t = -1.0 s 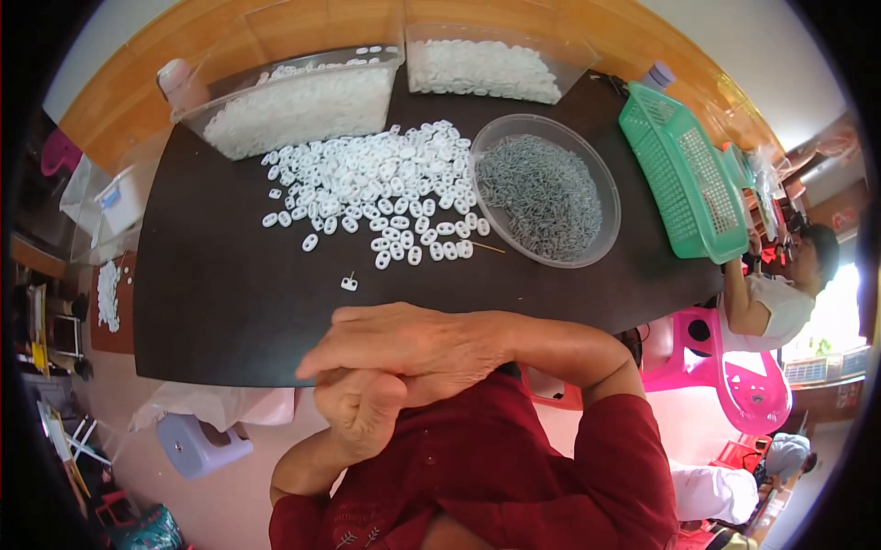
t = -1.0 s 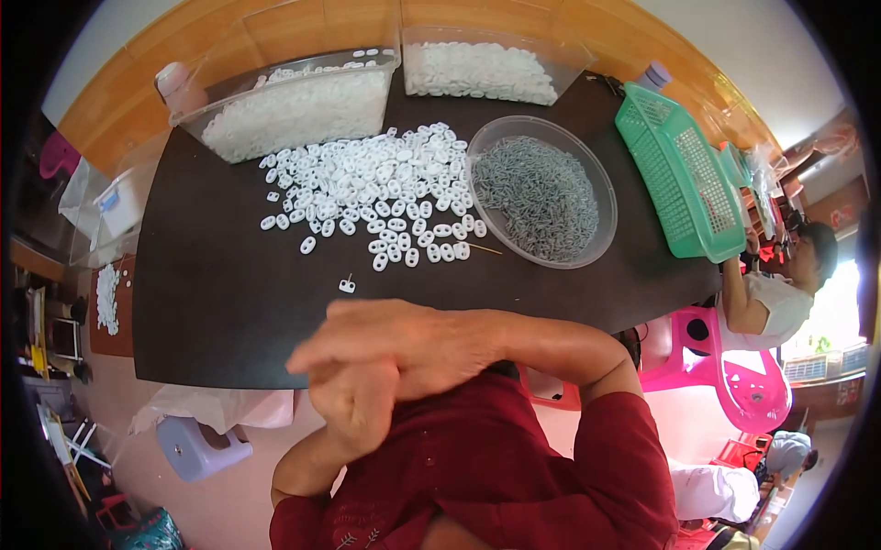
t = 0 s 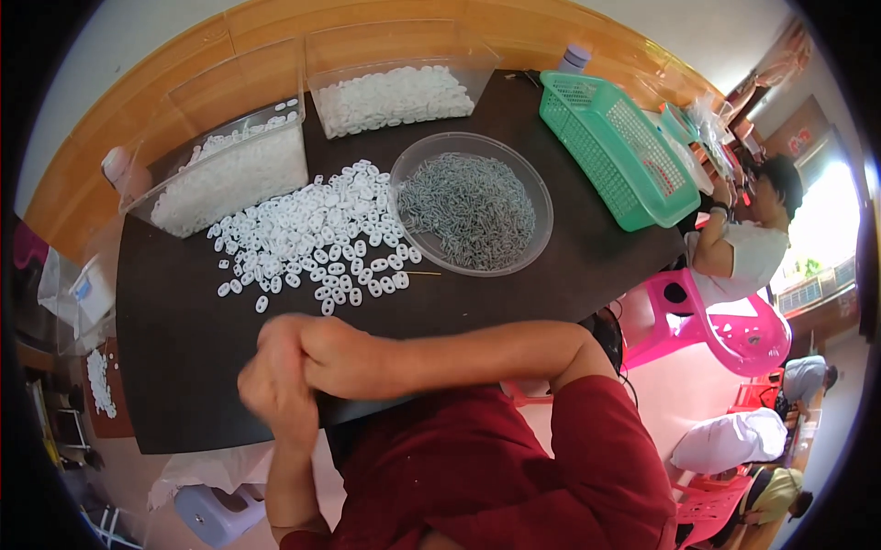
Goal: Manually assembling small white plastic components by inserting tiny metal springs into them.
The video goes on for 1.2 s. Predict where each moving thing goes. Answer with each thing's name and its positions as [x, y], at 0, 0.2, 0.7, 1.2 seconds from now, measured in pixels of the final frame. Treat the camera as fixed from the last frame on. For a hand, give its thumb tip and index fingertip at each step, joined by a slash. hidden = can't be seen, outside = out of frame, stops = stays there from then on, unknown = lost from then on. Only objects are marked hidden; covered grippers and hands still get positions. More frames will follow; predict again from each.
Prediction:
left hand: [304, 357]/[309, 349] [305, 374]/[317, 388] [279, 346]/[278, 347] [310, 340]/[298, 328]
right hand: [312, 408]/[280, 383] [331, 416]/[302, 392] [420, 259]/[398, 254] [372, 325]/[363, 307]

